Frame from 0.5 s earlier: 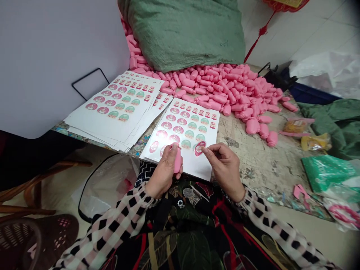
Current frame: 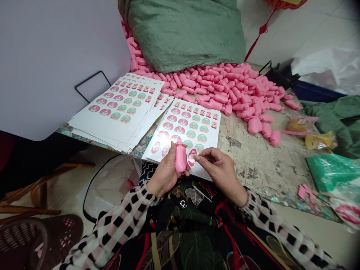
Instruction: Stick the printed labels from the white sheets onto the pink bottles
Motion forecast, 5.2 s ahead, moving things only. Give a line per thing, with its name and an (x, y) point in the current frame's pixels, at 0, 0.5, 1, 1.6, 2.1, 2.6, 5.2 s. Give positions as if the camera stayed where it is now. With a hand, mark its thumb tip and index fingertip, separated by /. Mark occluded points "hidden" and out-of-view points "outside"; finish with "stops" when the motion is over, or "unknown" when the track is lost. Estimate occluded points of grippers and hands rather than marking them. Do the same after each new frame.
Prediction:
pink oval label: (192, 157) (186, 161) (186, 161) (186, 164) (185, 167) (184, 167) hidden
left hand: (174, 144)/(188, 147) (176, 145)/(193, 148) (177, 144)/(193, 148) (191, 152)/(193, 149) stops
right hand: (197, 157)/(199, 159) (192, 162)/(196, 165) (191, 161)/(195, 164) (191, 160)/(195, 164) (190, 162)/(193, 166) (188, 165)/(191, 165) (251, 126)/(253, 126)

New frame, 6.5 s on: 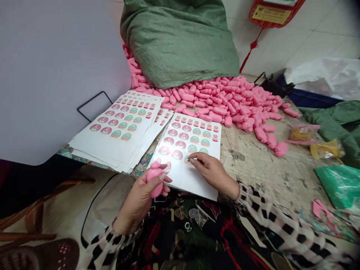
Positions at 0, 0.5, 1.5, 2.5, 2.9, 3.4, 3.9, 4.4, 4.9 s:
pink plastic bottle: (155, 181) (158, 178) (158, 178) (161, 178) (169, 191) (169, 191) (156, 194) (179, 177) (178, 177)
pink oval label: (167, 168) (167, 168) (167, 168) (167, 168) (167, 168) (166, 168) (185, 164) (181, 176) (178, 178)
left hand: (166, 174)/(166, 167) (164, 179)/(160, 163) (165, 179)/(160, 163) (166, 180)/(162, 164) (169, 195)/(175, 175) (169, 193)/(176, 174) (164, 193)/(165, 176) (174, 159)/(189, 168) (171, 159)/(188, 168)
right hand: (192, 161)/(188, 161) (176, 162)/(177, 163) (175, 167)/(176, 169) (174, 169)/(175, 171) (171, 168)/(176, 171) (170, 165)/(175, 167) (187, 165)/(194, 167) (187, 177)/(192, 178) (184, 179)/(190, 181)

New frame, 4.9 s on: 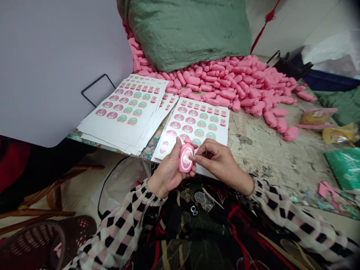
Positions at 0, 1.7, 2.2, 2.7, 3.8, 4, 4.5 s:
pink plastic bottle: (256, 110) (256, 110) (256, 110) (226, 123) (174, 170) stops
right hand: (193, 157)/(198, 159) (211, 143)/(210, 139) (250, 102)/(251, 99) (238, 117)/(234, 112) (174, 144)/(174, 145) stops

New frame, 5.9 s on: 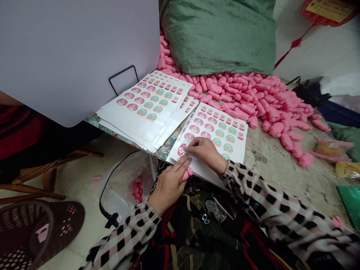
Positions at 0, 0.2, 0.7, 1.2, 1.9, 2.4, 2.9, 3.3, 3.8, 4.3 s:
pink plastic bottle: (187, 173) (187, 173) (182, 181) (197, 162) (199, 162) (199, 166) (159, 180) hidden hidden hidden
pink oval label: (182, 149) (182, 149) (199, 148) (204, 162) (202, 164) (202, 166) (157, 183) hidden hidden hidden
white sheet of printed labels: (211, 140) (211, 140) (211, 140) (211, 140) (211, 140) (211, 140) (211, 140) (211, 140) (205, 148) (180, 142)
left hand: (184, 176)/(192, 160) (184, 176)/(193, 161) (188, 182)/(190, 165) (194, 143)/(208, 152) (193, 142)/(209, 152) (212, 174)/(208, 160) (161, 167)/(165, 168) (157, 175)/(156, 172) (193, 171)/(190, 186) (155, 142)/(150, 136)
right hand: (185, 148)/(189, 150) (185, 146)/(191, 145) (204, 148)/(208, 150) (211, 162)/(214, 163) (208, 163)/(211, 164) (221, 155)/(224, 153) (226, 156)/(223, 156) (210, 166)/(208, 166) (204, 177)/(205, 178) (236, 159)/(233, 165)

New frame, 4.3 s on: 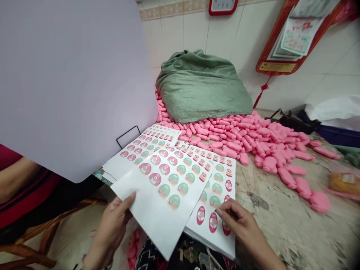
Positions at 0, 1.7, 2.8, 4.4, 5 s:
white sheet of printed labels: (166, 191) (143, 158) (143, 158) (137, 156) (140, 156)
bunch of pink plastic bottles: (194, 137) (194, 137) (198, 133) (191, 134) (191, 125)
right hand: (220, 210)/(221, 217) (222, 200)/(223, 196) (198, 140)/(197, 136) unknown

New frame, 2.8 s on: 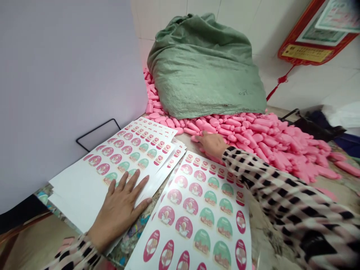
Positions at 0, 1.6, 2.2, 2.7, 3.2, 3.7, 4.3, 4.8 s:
white sheet of printed labels: (115, 173) (107, 170) (111, 170) stops
bunch of pink plastic bottles: (200, 137) (191, 137) (191, 124) (194, 139) (222, 156) (249, 176) (299, 194) (321, 200)
left hand: (148, 201)/(148, 178) (147, 202)/(148, 178) (147, 201)/(148, 178) (147, 200)/(148, 177) (148, 201)/(148, 176) (149, 203)/(150, 180) outside/(209, 252) outside/(209, 254)

